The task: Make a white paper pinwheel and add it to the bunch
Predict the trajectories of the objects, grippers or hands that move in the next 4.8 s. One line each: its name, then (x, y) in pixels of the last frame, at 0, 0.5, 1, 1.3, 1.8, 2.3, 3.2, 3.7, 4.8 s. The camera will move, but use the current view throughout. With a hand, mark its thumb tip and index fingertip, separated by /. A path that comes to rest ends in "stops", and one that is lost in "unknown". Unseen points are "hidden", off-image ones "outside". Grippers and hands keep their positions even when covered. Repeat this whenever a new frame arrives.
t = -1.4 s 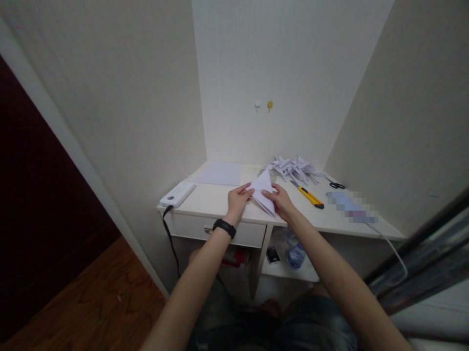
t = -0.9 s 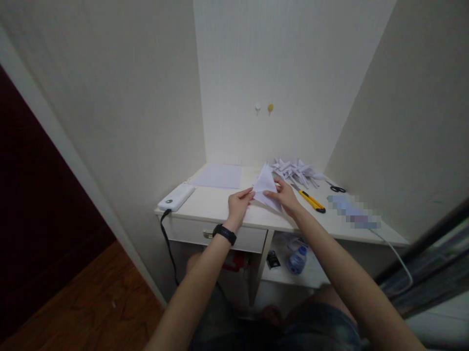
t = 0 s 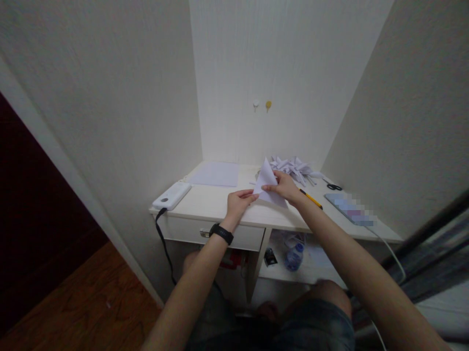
white paper folded into a triangle: (267, 183) (265, 183) (263, 181) (263, 174) (265, 159) (269, 150) (265, 154) stops
left hand: (259, 196)/(254, 191) (254, 192)/(252, 187) (254, 189)/(253, 184) (258, 166)/(257, 161) (266, 148)/(268, 145) (266, 143)/(269, 139) stops
right hand: (262, 187)/(263, 176) (259, 186)/(261, 177) (259, 185)/(260, 176) (258, 177)/(259, 168) (268, 143)/(269, 145) (270, 132)/(272, 136) (267, 135)/(271, 138) stops

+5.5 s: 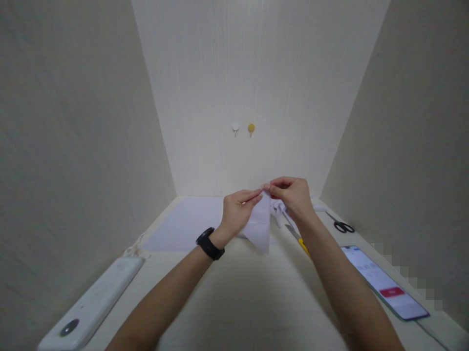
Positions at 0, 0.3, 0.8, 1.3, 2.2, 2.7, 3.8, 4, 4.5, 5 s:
white paper folded into a triangle: (259, 222) (260, 224) (261, 226) (261, 228) (256, 219) (252, 214) (250, 202) (248, 201) (245, 198) (240, 194)
left hand: (262, 196)/(265, 191) (264, 198)/(266, 194) (262, 197)/(263, 193) (264, 199)/(263, 197) (258, 193)/(256, 191) (251, 188)/(249, 185) (254, 197)/(248, 199) (251, 196)/(246, 199) (247, 192)/(241, 195) (242, 189)/(237, 191)
right hand: (262, 185)/(267, 187) (265, 187)/(272, 190) (262, 188)/(265, 191) (264, 189)/(267, 192) (257, 194)/(260, 200) (253, 198)/(260, 206) (254, 201)/(259, 207) (252, 203)/(259, 208) (251, 206)/(257, 211) (249, 208)/(256, 215)

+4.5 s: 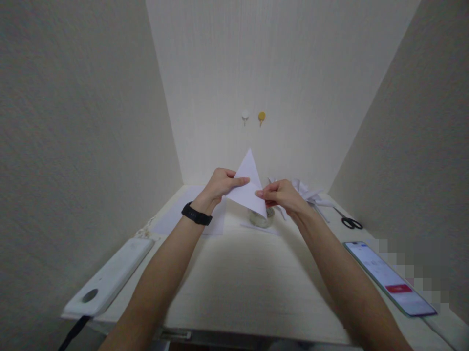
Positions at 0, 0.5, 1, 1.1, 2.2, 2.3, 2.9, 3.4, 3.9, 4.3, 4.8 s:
white paper folded into a triangle: (248, 187) (243, 183) (237, 180) (236, 180) (230, 179) (231, 179) (226, 174) (233, 178) (251, 225) (251, 248) (241, 269)
left hand: (250, 182)/(245, 184) (246, 178)/(241, 180) (239, 175)/(236, 177) (238, 175)/(234, 177) (232, 173)/(228, 176) (232, 173)/(228, 175) (229, 169)/(223, 171) (237, 173)/(233, 176) (228, 188)/(233, 187) (250, 237)/(247, 236) (237, 255)/(235, 253)
right hand: (254, 195)/(260, 200) (252, 197)/(259, 204) (249, 204)/(255, 211) (249, 204)/(254, 212) (246, 209)/(257, 211) (246, 208)/(256, 211) (260, 183)/(265, 203) (248, 199)/(255, 205) (256, 215)/(258, 219) (256, 232)/(252, 235) (270, 256)/(270, 257)

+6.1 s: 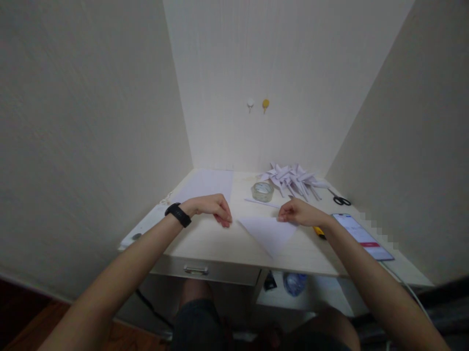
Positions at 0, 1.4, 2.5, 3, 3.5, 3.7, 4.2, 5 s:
white paper folded into a triangle: (270, 233) (259, 215) (265, 223) (261, 226) (262, 226) (260, 223) (255, 224) (265, 237)
yellow utility knife: (319, 231) (319, 231) (319, 231) (319, 231) (309, 212) (304, 218) (291, 226) (293, 229)
left hand: (230, 222)/(231, 223) (249, 215)/(254, 216) (258, 235)/(265, 212) (250, 208)/(250, 210) (266, 218)/(265, 207) (263, 214)/(261, 207) (254, 210)/(253, 206) (262, 229)/(276, 223)
right hand: (277, 220)/(283, 225) (286, 200)/(286, 201) (276, 225)/(270, 228) (297, 207)/(288, 203) (312, 217)/(316, 221) (312, 224)/(307, 219) (298, 230)/(289, 224) (298, 233)/(289, 225)

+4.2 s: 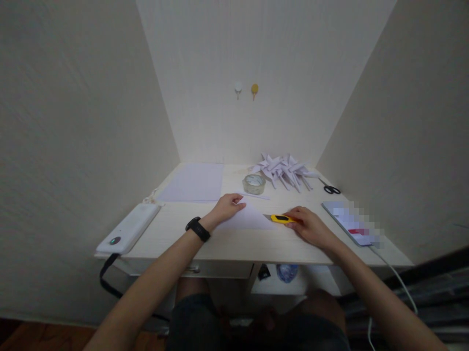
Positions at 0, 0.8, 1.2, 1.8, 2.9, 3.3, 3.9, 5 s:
white paper folded into a triangle: (247, 218) (256, 232) (255, 231) (249, 224) stops
yellow utility knife: (283, 219) (284, 223) (283, 222) (283, 226) (281, 229) (287, 228) (287, 230) (278, 223)
left hand: (245, 204)/(244, 200) (254, 224)/(267, 217) (261, 243)/(269, 224) (251, 232)/(257, 218) (259, 227)/(258, 210) (258, 226)/(258, 211) (248, 227)/(247, 212) (245, 226)/(249, 213)
right hand: (289, 223)/(281, 217) (290, 225)/(281, 218) (287, 226)/(278, 219) (287, 229)/(278, 223) (276, 233)/(271, 224) (267, 225)/(273, 226) (267, 227)/(274, 230) (279, 227)/(272, 228)

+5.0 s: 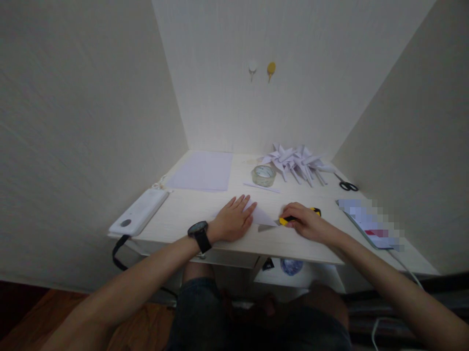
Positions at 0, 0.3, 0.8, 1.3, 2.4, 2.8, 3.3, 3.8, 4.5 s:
white paper folded into a triangle: (254, 214) (255, 215) (254, 218) (253, 207) (238, 198) (239, 198) (241, 197) (246, 210) (242, 208)
yellow utility knife: (292, 218) (297, 221) (303, 220) (303, 220) (292, 208) (290, 208) (280, 212) (280, 215) (282, 217)
left hand: (252, 217)/(256, 205) (255, 220)/(255, 203) (247, 226)/(250, 217) (249, 213)/(250, 212) (238, 201)/(234, 206) (236, 202)/(236, 207) (239, 202)/(248, 211) (254, 219)/(263, 205) (257, 211)/(255, 197)
right hand: (287, 222)/(280, 221) (297, 223)/(288, 223) (299, 222)/(292, 218) (298, 221)/(292, 217) (286, 208)/(281, 201) (282, 208)/(277, 202) (274, 214)/(267, 209) (273, 215)/(267, 211) (275, 220)/(270, 214)

